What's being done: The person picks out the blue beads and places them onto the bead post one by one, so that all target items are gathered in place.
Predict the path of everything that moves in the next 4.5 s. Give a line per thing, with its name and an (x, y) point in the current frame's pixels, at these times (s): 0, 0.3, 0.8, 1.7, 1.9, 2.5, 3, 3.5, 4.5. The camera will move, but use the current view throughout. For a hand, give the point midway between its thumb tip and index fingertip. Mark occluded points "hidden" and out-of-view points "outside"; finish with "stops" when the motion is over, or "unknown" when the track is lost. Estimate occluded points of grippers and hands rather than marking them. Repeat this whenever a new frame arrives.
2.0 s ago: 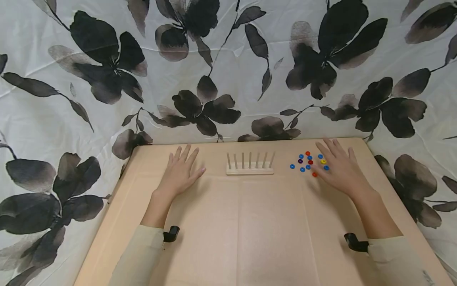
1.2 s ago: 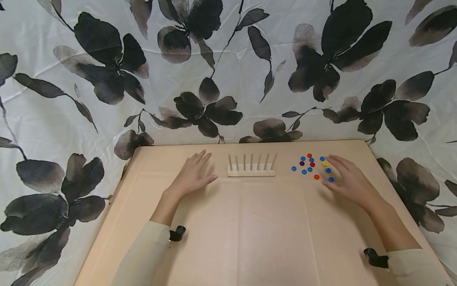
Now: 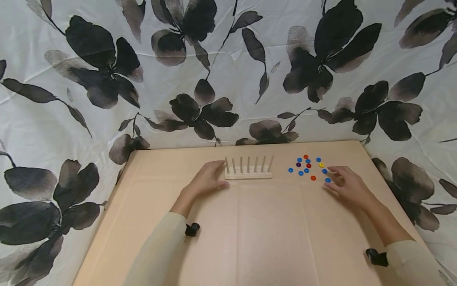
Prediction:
blue bead: (328, 180) (328, 180) (328, 180) (328, 178) (328, 178) (318, 172) (298, 158) (274, 152) (234, 151)
right hand: (326, 177) (327, 177) (327, 179) (328, 181) (327, 181) (319, 174) (298, 161) (274, 153) (232, 152)

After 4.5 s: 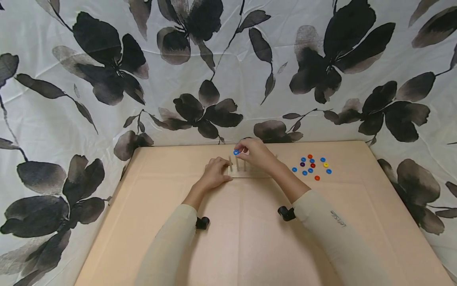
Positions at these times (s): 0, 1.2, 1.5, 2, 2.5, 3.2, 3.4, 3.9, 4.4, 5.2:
blue bead: (236, 153) (230, 157) (230, 157) (229, 157) (231, 171) stops
right hand: (234, 154) (228, 158) (228, 158) (228, 158) (229, 157) (252, 152) (264, 153) (292, 158) (293, 165) (293, 172)

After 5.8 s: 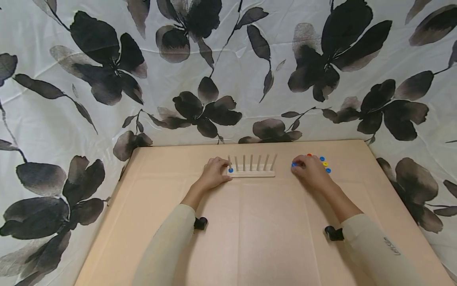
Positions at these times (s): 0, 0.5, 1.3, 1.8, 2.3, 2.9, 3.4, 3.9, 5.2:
blue bead: (294, 165) (288, 151) (255, 151) (237, 153) (229, 156) (228, 158) (228, 158) (228, 158) (230, 171)
right hand: (292, 166) (288, 152) (253, 151) (236, 153) (227, 156) (226, 160) (226, 160) (227, 159) (260, 152)

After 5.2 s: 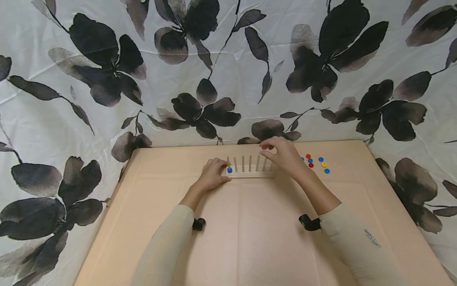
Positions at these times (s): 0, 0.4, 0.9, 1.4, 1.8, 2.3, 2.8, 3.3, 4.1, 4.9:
blue bead: (303, 172) (303, 172) (303, 172) (303, 172) (303, 173) (304, 175) (303, 173) (298, 168) (279, 152) (248, 150)
right hand: (260, 150) (288, 150) (304, 165) (303, 172) (303, 175) (304, 177) (303, 175) (299, 168) (279, 153) (247, 152)

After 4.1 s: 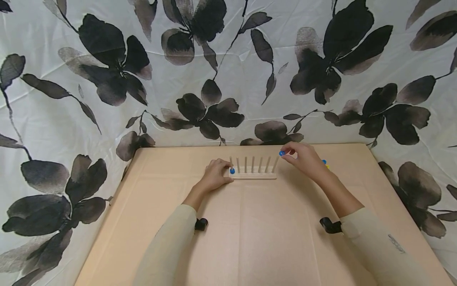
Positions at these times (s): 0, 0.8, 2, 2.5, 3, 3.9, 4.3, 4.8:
blue bead: (282, 153) (251, 151) (231, 157) (230, 158) (231, 156) (231, 170) stops
right hand: (282, 154) (249, 153) (229, 159) (229, 160) (230, 157) (243, 153) (263, 157) (293, 160)

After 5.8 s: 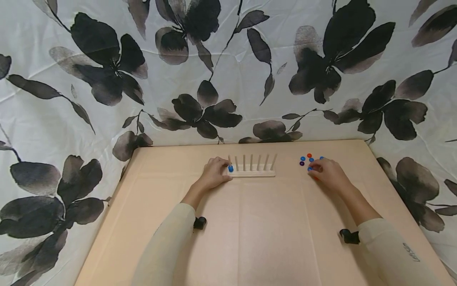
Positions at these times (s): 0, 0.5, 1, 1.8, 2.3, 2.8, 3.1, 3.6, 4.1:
blue bead: (310, 169) (310, 176) (309, 177) (308, 169) (300, 162) (285, 150) (271, 148) (253, 151) (237, 157)
right hand: (309, 170) (309, 177) (309, 178) (307, 171) (300, 162) (284, 151) (270, 149) (251, 152) (236, 157)

